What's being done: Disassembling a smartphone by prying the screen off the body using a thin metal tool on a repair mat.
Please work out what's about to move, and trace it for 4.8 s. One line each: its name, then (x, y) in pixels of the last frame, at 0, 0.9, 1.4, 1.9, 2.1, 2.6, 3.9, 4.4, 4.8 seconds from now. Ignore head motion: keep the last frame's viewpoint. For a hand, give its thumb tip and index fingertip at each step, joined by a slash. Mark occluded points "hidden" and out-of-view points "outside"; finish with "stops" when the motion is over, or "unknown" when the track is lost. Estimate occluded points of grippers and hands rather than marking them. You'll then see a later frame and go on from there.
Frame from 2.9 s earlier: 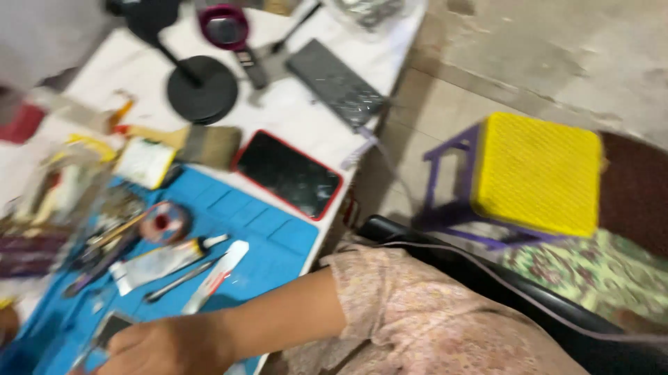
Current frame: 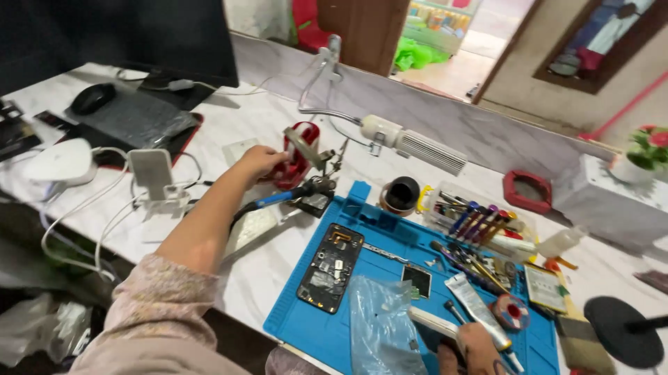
white smartphone: (436, 327) (428, 326) (444, 321) (461, 320) (459, 321) (471, 313) (478, 318) (477, 315) (474, 315)
small piece of clear tape: hidden (286, 166) (294, 150) (488, 239) (460, 222) (500, 262) (505, 288) (501, 291) hidden
left hand: (290, 154)/(285, 164) (283, 167)/(282, 175) (287, 141)/(292, 142) (488, 243)/(488, 224) (457, 220)/(456, 218) (494, 257)/(490, 258) (506, 291)/(502, 286) (505, 290)/(509, 277) (506, 300)/(494, 294)
right hand: (444, 343)/(463, 327) (438, 333)/(436, 330) (457, 321)/(451, 309) (473, 324)/(465, 312) (477, 322)/(460, 312) (487, 317)/(473, 302) (478, 321)/(472, 308) (478, 325)/(476, 313) (475, 326)/(476, 310)

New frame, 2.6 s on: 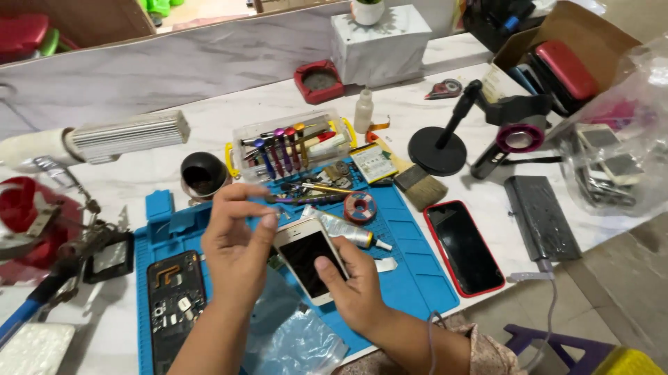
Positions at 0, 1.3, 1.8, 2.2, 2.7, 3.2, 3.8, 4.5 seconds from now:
white smartphone: (311, 261) (314, 266) (311, 265) (307, 268) (310, 263) (317, 263) (303, 271) (296, 233)
small piece of clear tape: (281, 211) (310, 225) (307, 232) hidden hidden hidden hidden hidden
left hand: (271, 213)/(269, 216) (313, 226)/(306, 226) (306, 232)/(308, 211) (313, 240)/(304, 241) (314, 233)/(281, 215) (313, 231)/(308, 221) (283, 237)/(292, 242) (258, 192)/(268, 197)
right hand: (320, 257)/(311, 246) (319, 265)/(315, 250) (322, 268)/(321, 251) (320, 272)/(318, 250) (321, 265)/(319, 252) (321, 263)/(321, 250) (308, 268)/(318, 258) (322, 270)/(353, 232)

